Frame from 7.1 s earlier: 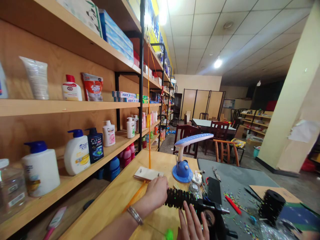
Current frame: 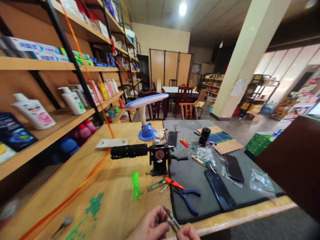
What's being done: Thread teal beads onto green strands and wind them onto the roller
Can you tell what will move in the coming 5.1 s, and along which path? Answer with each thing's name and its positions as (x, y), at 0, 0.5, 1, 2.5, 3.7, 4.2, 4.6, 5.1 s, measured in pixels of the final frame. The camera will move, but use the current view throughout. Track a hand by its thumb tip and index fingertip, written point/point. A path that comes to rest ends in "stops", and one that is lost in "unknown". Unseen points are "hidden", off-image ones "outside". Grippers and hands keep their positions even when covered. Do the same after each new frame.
small orange bead threader: (166, 216) hidden hidden outside outside outside outside outside
left hand: (173, 225)/(165, 223) (148, 237)/outside (149, 239)/outside outside outside outside outside outside

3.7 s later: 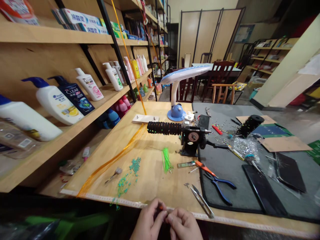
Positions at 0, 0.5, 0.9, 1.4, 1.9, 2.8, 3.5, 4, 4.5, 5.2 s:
small orange bead threader: (162, 208) (162, 207) (161, 206) (160, 205) (156, 213) (150, 226) (153, 227) (153, 229) (153, 228) (149, 227)
left hand: (166, 209)/(165, 214) (167, 208)/(165, 215) (167, 208)/(165, 215) (165, 207)/(163, 213) (162, 217)/(160, 220) (156, 230)/(152, 234) (158, 232)/(154, 237) (158, 234)/(155, 237) (160, 233)/(157, 236) (156, 227)/(157, 230)
right hand: (167, 212)/(169, 223) (169, 213)/(169, 224) (171, 205)/(168, 210) (171, 211)/(170, 220) (162, 224)/(163, 232) (153, 232)/outside (159, 225)/(160, 236) (162, 220)/(165, 233) (164, 221)/(166, 235) (160, 227)/(161, 233)

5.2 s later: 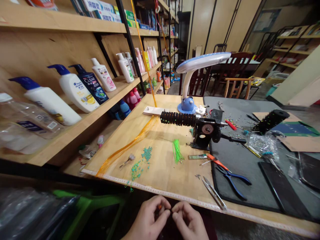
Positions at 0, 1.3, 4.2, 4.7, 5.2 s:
small gray bead threader: hidden hidden hidden (201, 166) (174, 200)
left hand: (169, 211)/(169, 213) (161, 204)/(158, 216) (214, 165)/(217, 158) (202, 170)/(203, 171) (183, 204)/(175, 206)
right hand: (172, 211)/(173, 217) (198, 201)/(194, 190) unknown

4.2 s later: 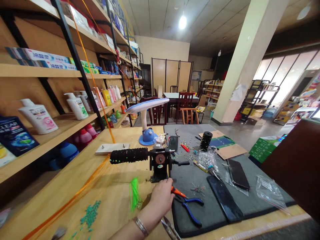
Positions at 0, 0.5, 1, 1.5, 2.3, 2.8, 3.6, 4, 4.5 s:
small gray bead threader: hidden (157, 203) outside outside outside outside outside outside outside
left hand: (171, 195)/(173, 186) (157, 207)/(159, 208) outside outside outside outside outside outside outside

